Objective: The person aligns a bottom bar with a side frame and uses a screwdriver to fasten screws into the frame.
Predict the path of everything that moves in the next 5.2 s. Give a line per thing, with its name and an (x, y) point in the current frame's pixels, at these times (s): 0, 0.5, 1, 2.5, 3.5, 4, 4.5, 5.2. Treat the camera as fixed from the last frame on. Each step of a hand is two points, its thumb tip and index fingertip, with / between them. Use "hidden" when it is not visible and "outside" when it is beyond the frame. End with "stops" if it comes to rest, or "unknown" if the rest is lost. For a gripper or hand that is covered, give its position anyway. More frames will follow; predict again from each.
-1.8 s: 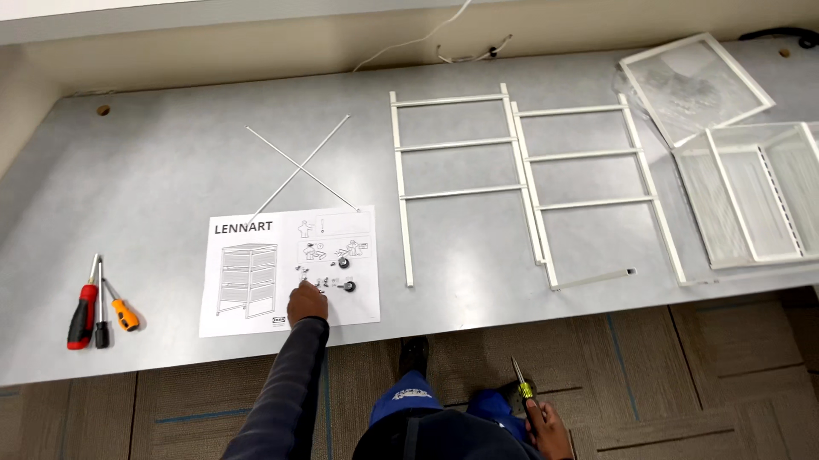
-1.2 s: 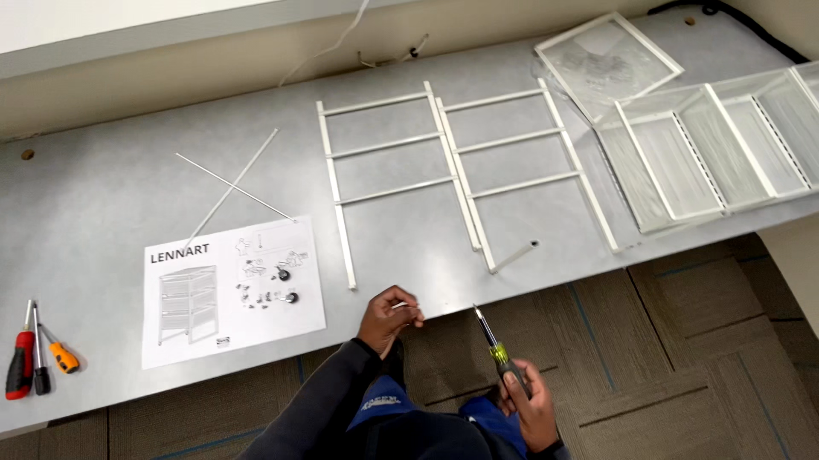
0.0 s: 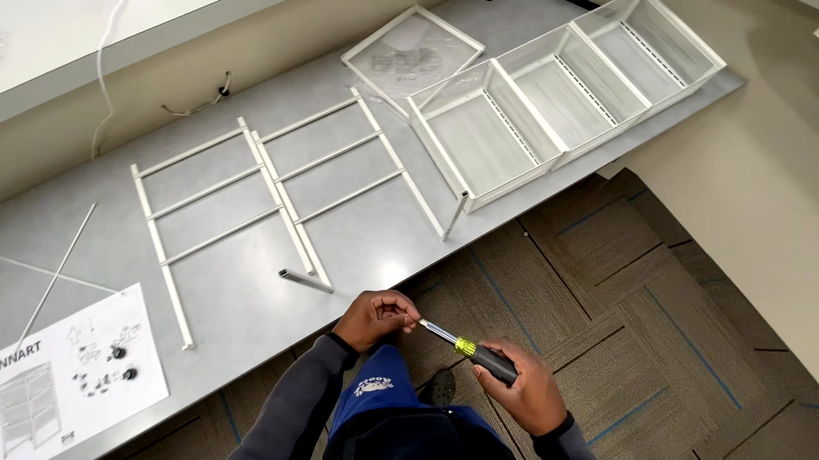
screwdriver with black and yellow-green handle: (468, 349) (485, 293) (487, 280) (461, 279) (462, 272) (464, 273) (465, 255) (481, 258)
small screw: (418, 321) (447, 259) (457, 251) hidden hidden hidden hidden hidden
left hand: (413, 316)/(418, 316) (446, 258)/(451, 258) (458, 248)/(456, 245) (443, 248)/(430, 242) (439, 248)/(431, 240) (440, 251)/(444, 233) (436, 254)/(440, 239) (451, 250)/(440, 251)
right hand: (476, 365)/(478, 346) (499, 299)/(492, 307) (495, 288)/(491, 288) (463, 287)/(465, 288) (462, 283)/(467, 283) (469, 277)/(467, 282) (471, 261)/(463, 273) (485, 266)/(473, 269)

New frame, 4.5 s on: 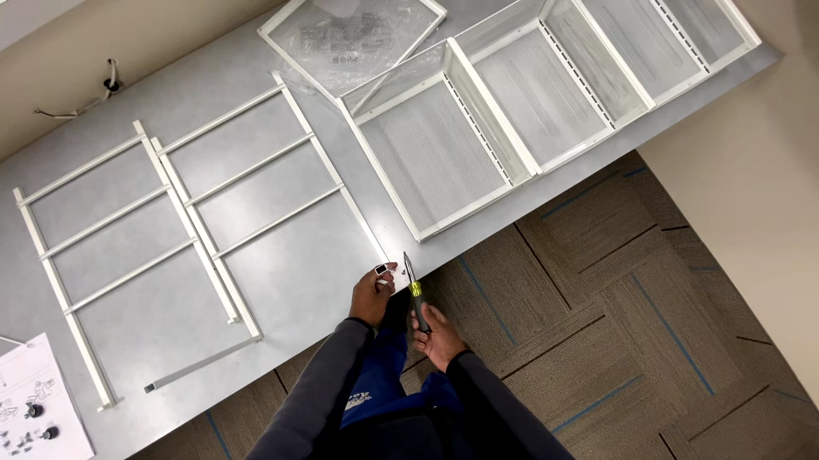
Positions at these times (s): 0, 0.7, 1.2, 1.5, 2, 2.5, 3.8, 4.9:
screwdriver with black and yellow-green handle: (416, 291) (435, 294) (434, 284) (430, 299) (445, 310) (456, 318) (431, 325) (429, 324)
left hand: (387, 283)/(391, 264) (402, 280)/(391, 281) (398, 276)/(389, 279) (394, 278)/(389, 281) (390, 280)/(385, 278) (381, 289)/(384, 270) (403, 285)/(409, 281) (401, 284)/(406, 282)
right hand: (421, 301)/(414, 312) (437, 308)/(427, 304) (428, 299)/(423, 296) (428, 314)/(422, 311) (445, 328)/(439, 321) (459, 338)/(453, 330) (440, 344)/(442, 331) (440, 341)/(434, 332)

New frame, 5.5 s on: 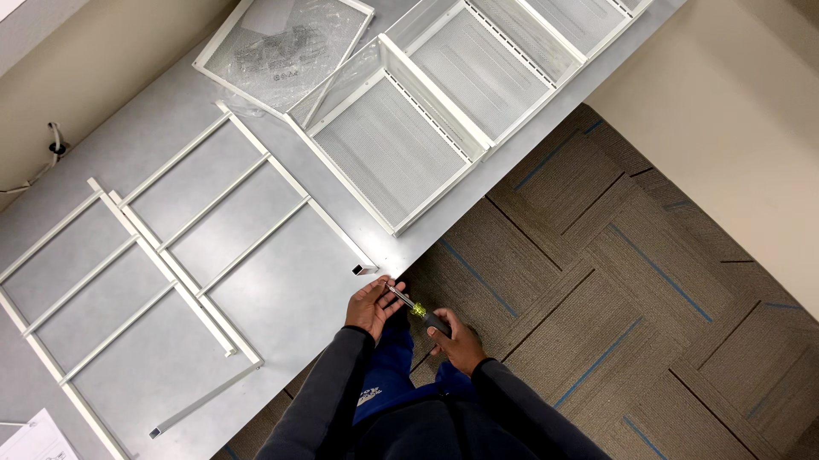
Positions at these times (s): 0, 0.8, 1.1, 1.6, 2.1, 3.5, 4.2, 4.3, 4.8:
screwdriver with black and yellow-green handle: (420, 310) (420, 311) (409, 310) (405, 309) stops
left hand: (383, 282)/(388, 279) (386, 279)/(392, 276) (378, 279)/(382, 275) (376, 278)/(360, 269) (376, 275)/(372, 264) (372, 276)/(373, 264) stops
right hand: (429, 327)/(430, 318) (428, 318)/(425, 322) (417, 318)/(416, 319) (412, 318)/(411, 319) (410, 320)/(411, 318) (416, 306)/(418, 314) (419, 302)/(413, 320) stops

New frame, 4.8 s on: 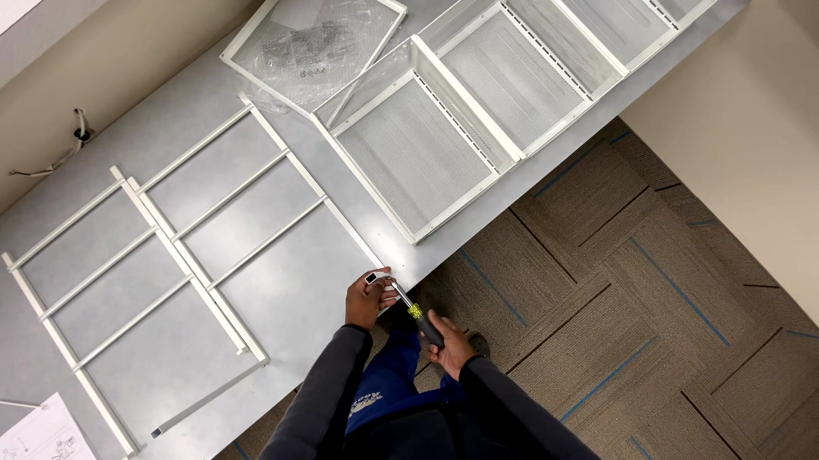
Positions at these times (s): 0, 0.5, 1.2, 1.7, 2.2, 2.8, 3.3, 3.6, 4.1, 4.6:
left hand: (382, 281)/(389, 269) (382, 282)/(391, 272) (381, 283)/(392, 273) (380, 286)/(390, 272) (382, 287)/(391, 273) (383, 289)/(393, 272) (387, 296)/(394, 274) stops

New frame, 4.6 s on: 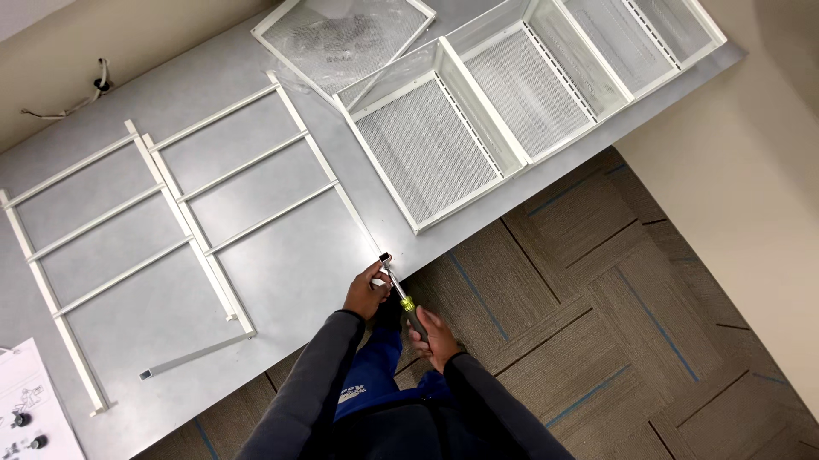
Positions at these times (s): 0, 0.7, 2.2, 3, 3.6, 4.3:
screwdriver with black and yellow-green handle: (408, 305) (447, 323) (307, 408) (264, 412) (292, 396) (238, 412)
white ladder-like side frame: (104, 239) (104, 239) (104, 239) (104, 239) (104, 239) (124, 241)
left hand: (388, 284)/(384, 260) (370, 348)/(362, 317) outside outside outside/(168, 456) (136, 363)/(115, 366)
right hand: (417, 305)/(408, 319) (447, 329)/(445, 338) (311, 422)/(315, 419) (273, 430)/(279, 411) (298, 414)/(298, 400) (230, 435)/(244, 412)

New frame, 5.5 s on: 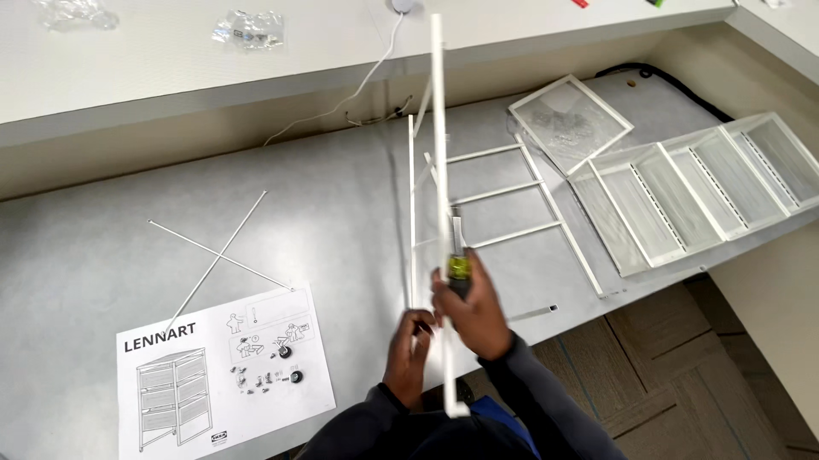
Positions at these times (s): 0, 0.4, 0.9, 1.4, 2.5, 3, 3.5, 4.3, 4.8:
screwdriver with black and yellow-green handle: (458, 264) (777, 315) outside (777, 212) (718, 202) (716, 201) (712, 201) (709, 204) (705, 204)
white ladder-like side frame: (429, 204) (542, 171) (665, 116) (599, 115) (559, 132) (556, 134) (553, 136) (552, 150) (551, 153)
left hand: (432, 327)/(435, 322) (445, 294)/(456, 307) (565, 225)/(571, 243) (558, 212)/(562, 223) (524, 219)/(535, 223) (523, 219)/(533, 224) (518, 219)/(528, 224) (518, 225)/(527, 231) (520, 229)/(529, 235)
right hand: (435, 283)/(448, 275) (680, 345)/(717, 323) outside (741, 216)/(756, 219) (691, 208)/(703, 214) (690, 207)/(702, 212) (684, 207)/(698, 211) stops

